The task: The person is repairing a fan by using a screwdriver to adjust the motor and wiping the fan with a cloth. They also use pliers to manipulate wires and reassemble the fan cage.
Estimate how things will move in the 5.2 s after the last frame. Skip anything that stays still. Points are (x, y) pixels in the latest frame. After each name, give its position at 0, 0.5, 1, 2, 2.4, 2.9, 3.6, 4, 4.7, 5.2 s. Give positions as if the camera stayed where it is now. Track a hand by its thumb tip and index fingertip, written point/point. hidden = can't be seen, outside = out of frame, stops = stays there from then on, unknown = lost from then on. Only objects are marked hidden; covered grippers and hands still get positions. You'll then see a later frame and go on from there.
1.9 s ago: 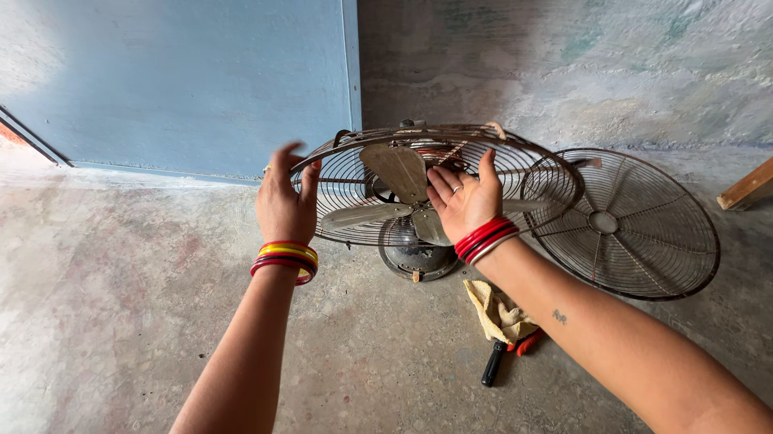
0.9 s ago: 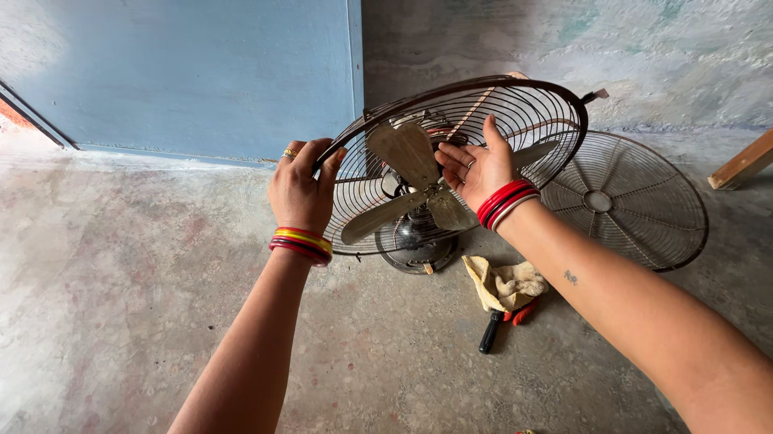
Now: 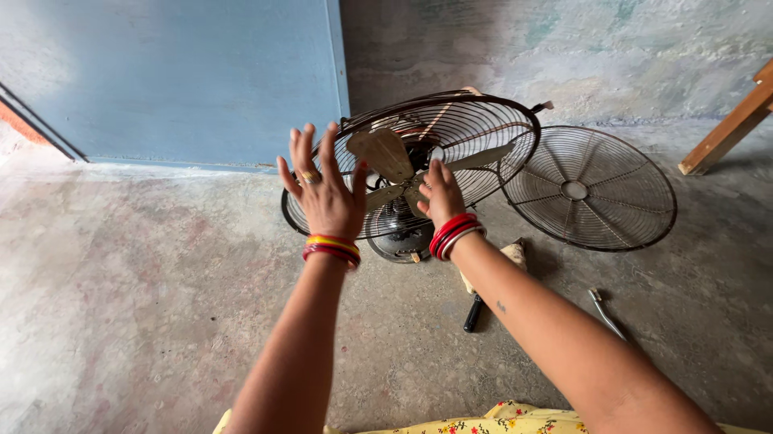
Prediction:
pale yellow cloth: (498, 263) (498, 263) (498, 263) (455, 252) (446, 228) (409, 241) (402, 258) (433, 263) (372, 255) (391, 268)
left hand: (367, 159)/(329, 125) (456, 240)/(459, 218) (450, 243)/(447, 227) (430, 239)/(441, 249) (392, 237)/(393, 239) (394, 247)/(394, 248) (387, 261)/(384, 253) (387, 257)/(386, 252) (370, 251)/(366, 246) (398, 288)/(398, 269)
right hand: (437, 160)/(437, 161) (467, 212)/(461, 211) (457, 264)/(464, 232) (467, 232)/(468, 234) (458, 215)/(469, 216) (409, 243)/(431, 239) (403, 254)/(406, 246) (447, 255)/(465, 254) (385, 276)/(385, 261) (405, 257)/(418, 258)

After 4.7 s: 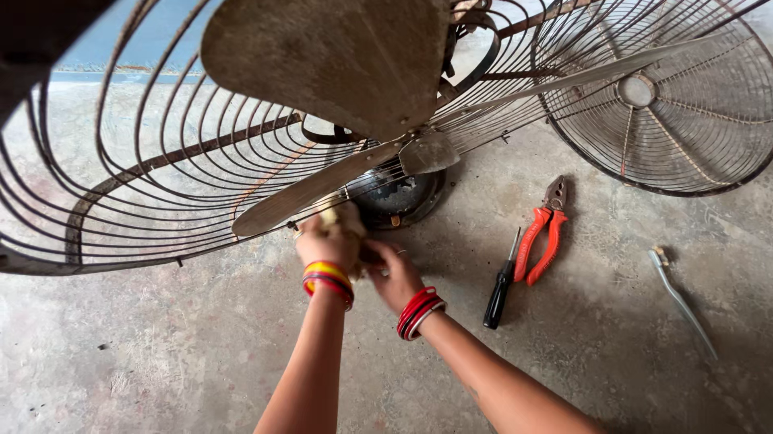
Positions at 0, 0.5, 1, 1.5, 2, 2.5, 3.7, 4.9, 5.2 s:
pale yellow cloth: (341, 233) (374, 256) (372, 257) (373, 259) (374, 257) (376, 256) (322, 228) (329, 257) (255, 256)
left hand: (337, 221)/(330, 212) (389, 281)/(384, 250) (390, 283)/(384, 252) (390, 282)/(385, 253) (391, 281)/(384, 252) (390, 281)/(385, 252) (348, 243)/(329, 213) (359, 277)/(354, 257) (301, 283)/(288, 256)
right hand: (367, 267)/(363, 240) (392, 225)/(411, 221) (392, 221)/(405, 224) (402, 223)/(414, 225) (397, 217)/(410, 220) (396, 224)/(421, 221) (403, 224)/(417, 220) (403, 229)/(414, 224) (404, 233)/(415, 230)

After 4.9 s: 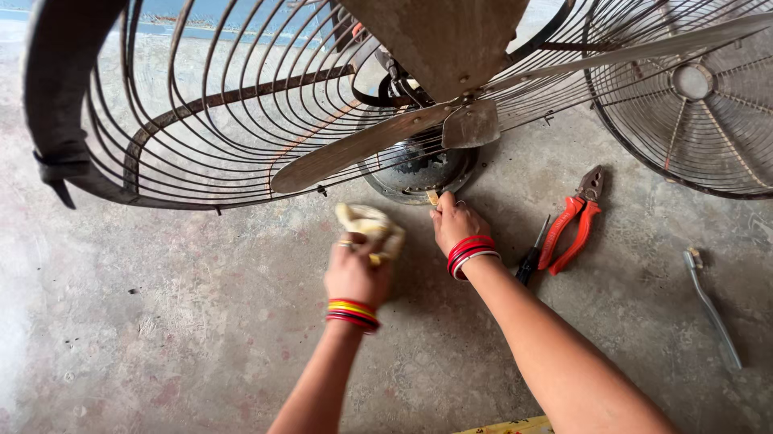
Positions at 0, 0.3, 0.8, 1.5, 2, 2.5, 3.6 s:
metal fan with open wire cage: (466, 99) (466, 99) (451, 107) (483, 105) (531, 110) (533, 102) (549, 104)
pale yellow cloth: (370, 231) (297, 223) (321, 251) (321, 251) (321, 251) (347, 202) (476, 136)
left hand: (386, 256)/(382, 236) (326, 256)/(315, 228) (233, 216)/(208, 186) (285, 172)/(298, 157) (343, 180)/(346, 165) (354, 232)/(360, 220) (362, 162)/(362, 146)
right hand: (432, 212)/(443, 208) (431, 217)/(442, 215) (572, 127)/(586, 125) (615, 105)/(608, 110) (577, 146)/(628, 132) (426, 226)/(435, 202) (468, 165)/(490, 144)

